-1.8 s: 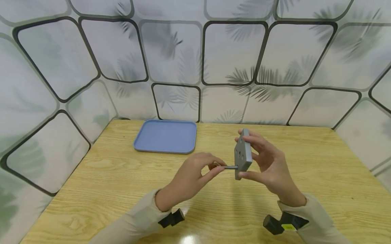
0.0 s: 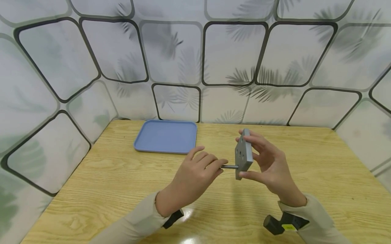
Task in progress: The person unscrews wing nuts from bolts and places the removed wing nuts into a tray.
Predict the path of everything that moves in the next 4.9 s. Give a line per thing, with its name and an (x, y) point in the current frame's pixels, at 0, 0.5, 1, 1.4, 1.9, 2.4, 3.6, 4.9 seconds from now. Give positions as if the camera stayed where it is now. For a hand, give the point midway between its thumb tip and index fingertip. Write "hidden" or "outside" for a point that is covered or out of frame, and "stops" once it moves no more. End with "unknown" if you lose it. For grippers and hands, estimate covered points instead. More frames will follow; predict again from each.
brass wing nut: (219, 167) (221, 166) (220, 165) (219, 165) (218, 164) (217, 164) (167, 137) (148, 140)
left hand: (224, 166) (223, 167) (224, 167) (223, 166) (223, 166) (217, 165) (169, 140) (150, 141)

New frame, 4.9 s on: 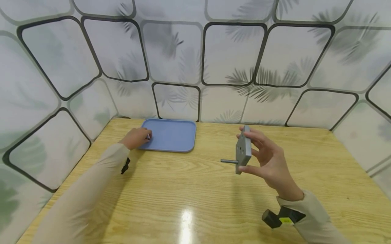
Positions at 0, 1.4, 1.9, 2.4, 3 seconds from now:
gray metal plate with bolt: (243, 150) (257, 144) (259, 147) (260, 148) (266, 147)
left hand: (150, 139) (195, 149) stops
right hand: (240, 150) (255, 141) (256, 144) (257, 146) (266, 143)

